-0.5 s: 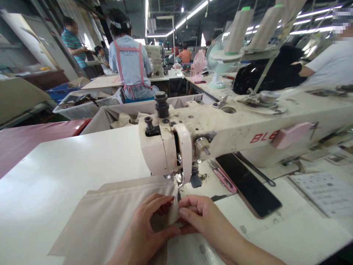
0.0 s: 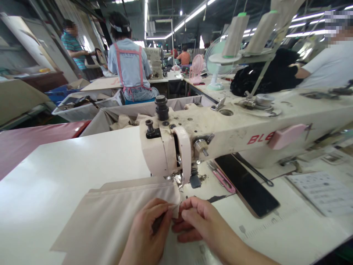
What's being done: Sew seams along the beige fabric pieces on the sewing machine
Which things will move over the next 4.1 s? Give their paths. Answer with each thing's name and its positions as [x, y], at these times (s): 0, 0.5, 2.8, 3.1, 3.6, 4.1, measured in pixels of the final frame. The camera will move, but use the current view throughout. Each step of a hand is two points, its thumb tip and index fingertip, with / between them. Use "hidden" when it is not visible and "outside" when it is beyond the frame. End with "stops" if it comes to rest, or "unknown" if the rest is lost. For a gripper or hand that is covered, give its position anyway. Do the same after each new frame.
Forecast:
beige fabric piece with notched corners: [119, 219] [119, 220] [118, 208] [119, 193] [118, 192] [150, 224]
left hand: [174, 210]/[176, 224] [171, 211]/[179, 212] unknown
right hand: [177, 209]/[179, 215] [172, 221]/[183, 212] [178, 206]/[170, 206] [182, 199]/[170, 192] [187, 204]/[172, 194] [184, 254]/[171, 232]

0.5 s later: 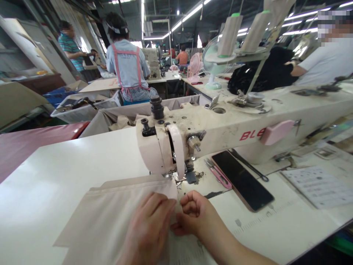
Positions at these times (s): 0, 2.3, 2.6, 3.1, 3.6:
beige fabric piece with notched corners: [119, 217] [118, 206] [119, 192] [118, 192] [150, 221]
right hand: [171, 217]/[181, 208] [176, 203]/[169, 204] [180, 196]/[169, 190] [185, 201]/[171, 192] [182, 247]/[170, 228]

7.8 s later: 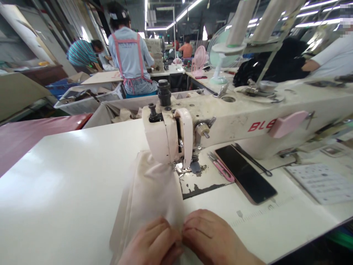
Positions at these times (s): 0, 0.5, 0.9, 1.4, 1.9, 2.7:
beige fabric piece with notched corners: [152, 202] [148, 182] [142, 167] [140, 158] [133, 198] [135, 195]
left hand: [181, 244]/[180, 241] [167, 214]/[178, 210] [164, 191]/[176, 185] [160, 166]/[165, 168] [162, 215]/[172, 199] [176, 178]/[178, 182]
right hand: [187, 238]/[182, 242] [186, 211]/[175, 207] [187, 192]/[173, 186] [191, 197]/[174, 186] [175, 221]/[171, 210] [178, 190]/[177, 188]

